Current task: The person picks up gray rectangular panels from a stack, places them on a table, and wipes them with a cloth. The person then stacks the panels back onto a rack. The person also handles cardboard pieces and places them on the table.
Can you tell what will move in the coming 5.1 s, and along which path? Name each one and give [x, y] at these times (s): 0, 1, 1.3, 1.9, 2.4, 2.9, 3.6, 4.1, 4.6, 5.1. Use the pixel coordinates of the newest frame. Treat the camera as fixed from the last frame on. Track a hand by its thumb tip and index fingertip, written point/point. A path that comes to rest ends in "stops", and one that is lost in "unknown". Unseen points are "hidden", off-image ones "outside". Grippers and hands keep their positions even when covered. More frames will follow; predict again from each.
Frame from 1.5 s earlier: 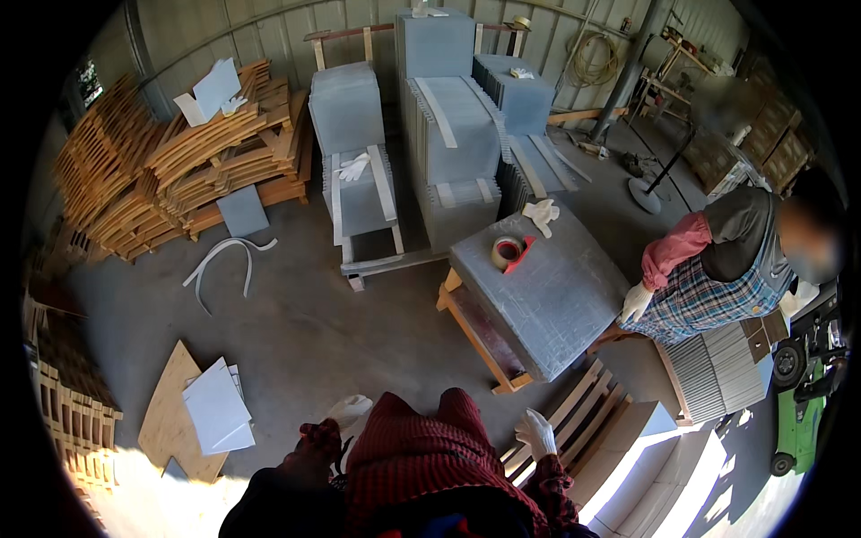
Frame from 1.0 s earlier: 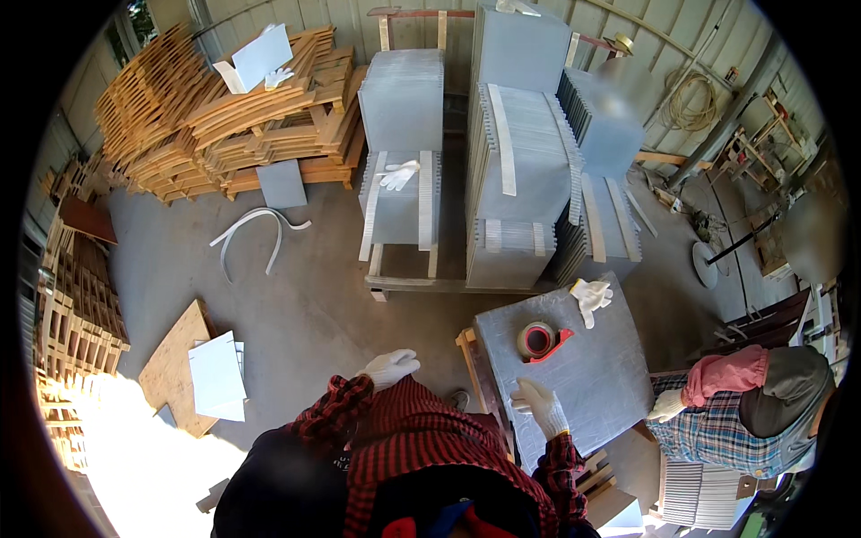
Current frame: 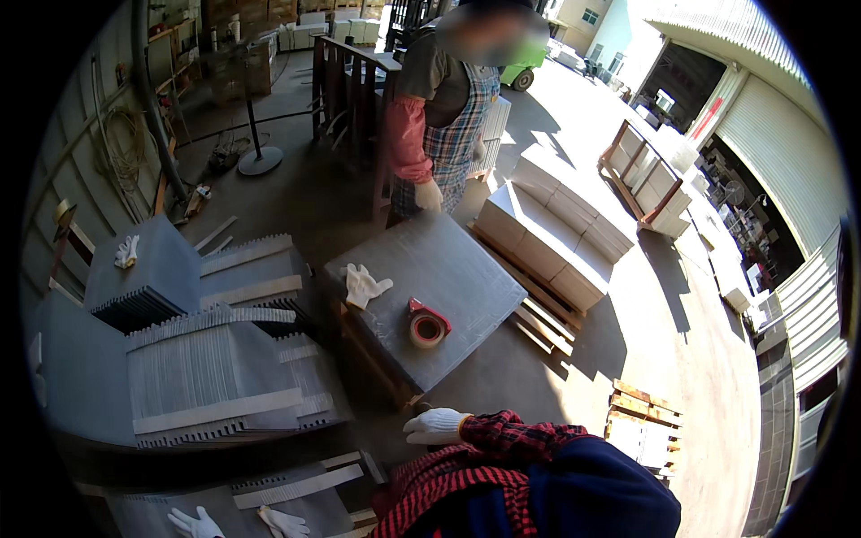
gray square panel: [164, 516] [164, 516] [164, 516] [164, 516] [164, 516] [164, 516] outside outside outside [287, 505]
left hand: [200, 505]/[172, 509] [175, 503]/[157, 505] [182, 507]/[160, 504] [222, 533]/[197, 521] [195, 535]/[169, 521] [186, 534]/[162, 522] outside outside outside outside
right hand: [410, 441]/[407, 431] [416, 452]/[413, 443] [414, 454]/[409, 446] [391, 464]/[390, 455] [402, 457]/[401, 449] [399, 460]/[399, 450] [337, 469]/[329, 452] [233, 507]/[219, 506] [270, 507]/[255, 485] [337, 477]/[334, 497]

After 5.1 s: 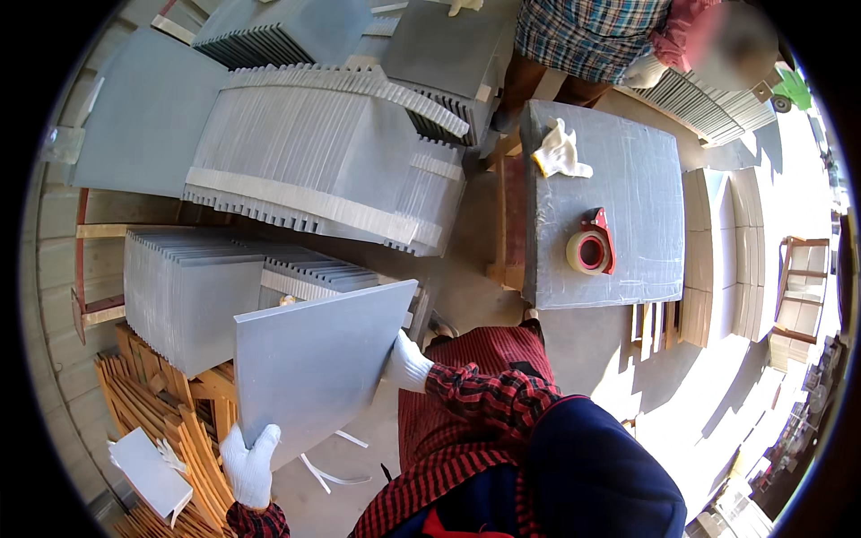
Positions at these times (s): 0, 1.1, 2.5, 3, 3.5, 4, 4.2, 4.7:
gray square panel: [320, 370] [673, 228] [656, 221] stops
white wiping glove with yellow cuff: [289, 300] [289, 300] [289, 300] [291, 321] [521, 300] [652, 250] [642, 209] [691, 193]
left hand: [269, 428]/[261, 414] [637, 241]/[602, 234] [377, 348]/[360, 347] [309, 327]/[306, 330] [557, 352]/[557, 335] [623, 313]/[620, 286] [619, 309]/[615, 283] [616, 311]/[616, 281]
right hand: [392, 314]/[373, 326] [693, 225]/[676, 232] [693, 260]/[691, 256] [544, 366]/[541, 358] [559, 307]/[555, 280] [627, 279]/[628, 256] [621, 233]/[618, 211] [677, 198]/[679, 182]

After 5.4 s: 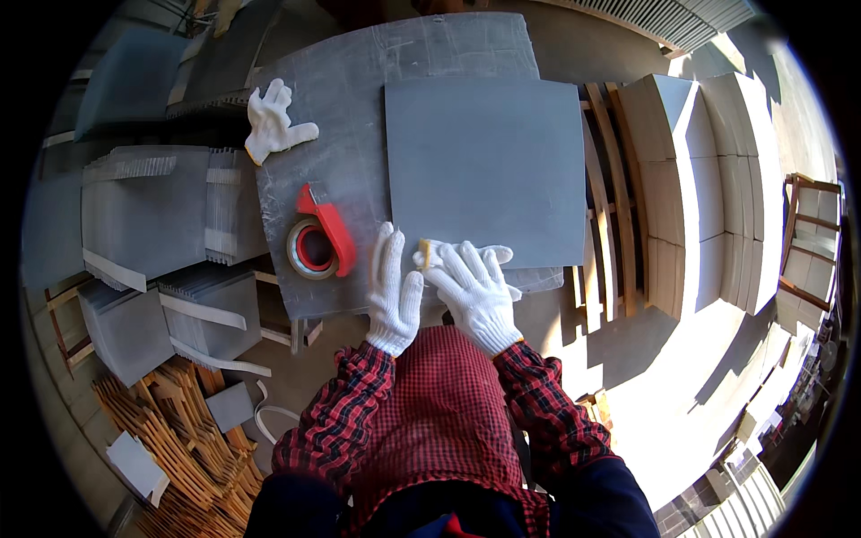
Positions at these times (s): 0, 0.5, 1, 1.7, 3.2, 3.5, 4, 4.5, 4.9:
white wiping glove with yellow cuff: [457, 258] [565, 90] [582, 225] [554, 76] [249, 390] [228, 368] [187, 348] [183, 337] [183, 337]
left hand: [416, 272]/[395, 233] [438, 247]/[426, 212] [447, 253]/[429, 214] [471, 265]/[448, 213] [228, 397]/[242, 381] [220, 387]/[227, 375] [208, 397]/[217, 385] [177, 354]/[179, 337] [133, 281]/[151, 274]
right hand: [451, 287]/[437, 260] [552, 118]/[554, 92] [570, 241]/[574, 214] [549, 85]/[544, 63] [253, 410]/[239, 388] [221, 382]/[217, 362] [179, 364]/[185, 355] [242, 301]/[253, 287] [190, 198]/[200, 184]

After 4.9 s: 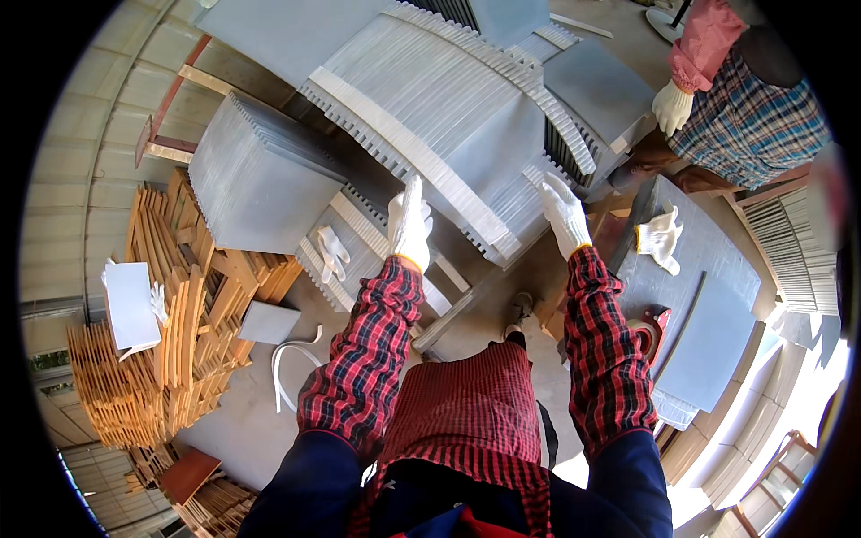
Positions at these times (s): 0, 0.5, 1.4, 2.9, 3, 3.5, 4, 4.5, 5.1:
gray square panel: [495, 155] [495, 155] [507, 159] [445, 350] [428, 354] [422, 222] [456, 146] [449, 151] [452, 131]
left hand: [417, 180]/[421, 188] [419, 169]/[413, 188] [446, 198]/[435, 205] [404, 380]/[400, 365] [380, 388]/[377, 375] [324, 227]/[332, 219] [362, 137]/[360, 150] [367, 141]/[364, 152] [364, 257]/[367, 259]
right hand: [546, 187]/[547, 178] [545, 65]/[543, 59] [560, 102]/[562, 103] [510, 309]/[525, 287] [470, 319]/[498, 291] [429, 95]/[501, 90] [434, 39]/[481, 38] [445, 69]/[462, 51] [395, 332]/[390, 322]

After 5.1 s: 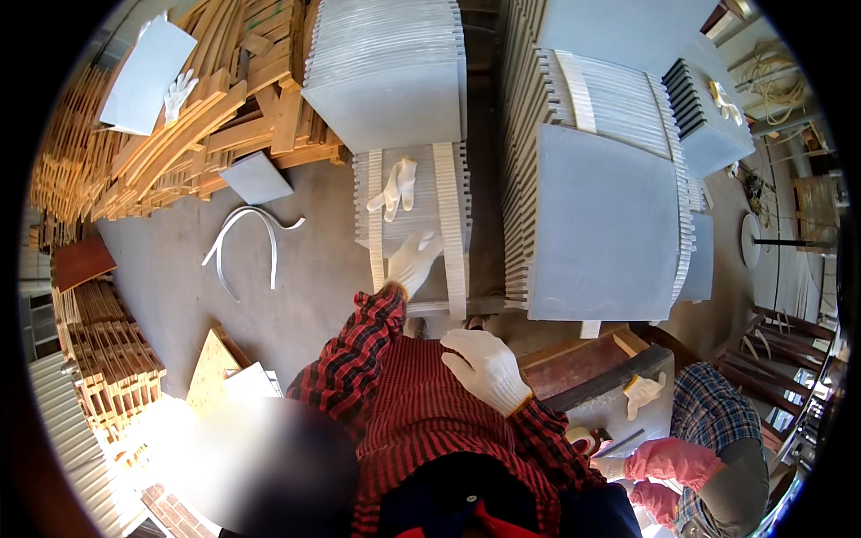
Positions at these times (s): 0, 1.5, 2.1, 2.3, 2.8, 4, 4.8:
white wiping glove with yellow cuff: [396, 188] [525, 205] [632, 152] [646, 175] [524, 236] [535, 277] [533, 193]
left hand: [440, 239]/[432, 234] [504, 251]/[535, 254] [527, 270]/[532, 266] [527, 266]/[534, 265] [506, 251]/[546, 254] [507, 257]/[579, 277] [540, 301]/[528, 274]
right hand: [452, 354]/[451, 340] [518, 260]/[524, 221] [633, 175]/[645, 153] [644, 210]/[657, 189] [543, 288]/[556, 257] [528, 321]/[540, 300] [543, 201]/[541, 196]

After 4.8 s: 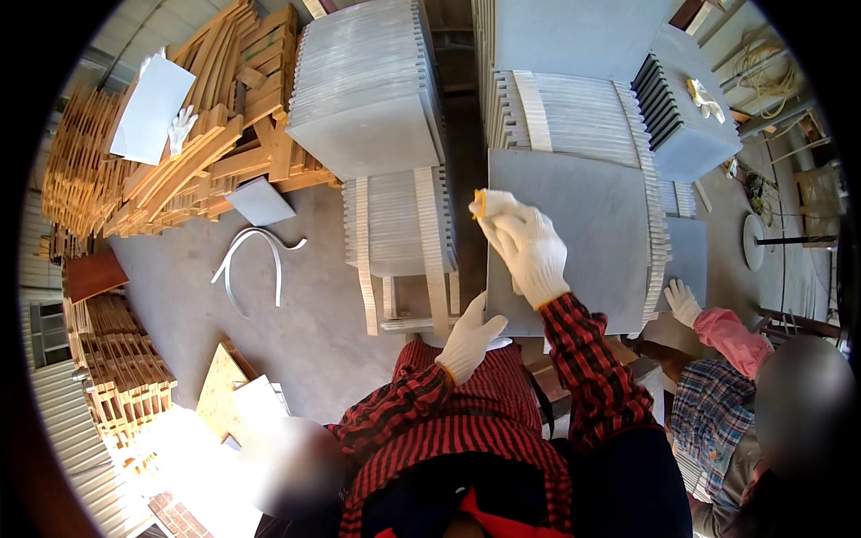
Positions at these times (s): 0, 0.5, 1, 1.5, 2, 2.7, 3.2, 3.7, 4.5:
gray square panel: [568, 242] [568, 241] [565, 241] [565, 243] [570, 243] [525, 352] [451, 455] [460, 529] outside
white wiping glove with yellow cuff: [500, 215] [499, 210] [498, 216] [567, 130] [593, 116] stops
left hand: [504, 321]/[497, 294] [507, 323]/[502, 297] [511, 321]/[507, 296] [510, 324]/[503, 299] [514, 211]/[504, 208] [428, 226]/[476, 239] [453, 361]/[488, 366] [491, 471]/[504, 454] [561, 503]/[562, 482]
right hand: [503, 224]/[501, 220] [503, 221]/[506, 222] [504, 224]/[507, 227] [558, 127]/[561, 112] [635, 263]/[654, 252] [573, 415]/[553, 415] [474, 502]/[467, 482] outside/[457, 530] outside

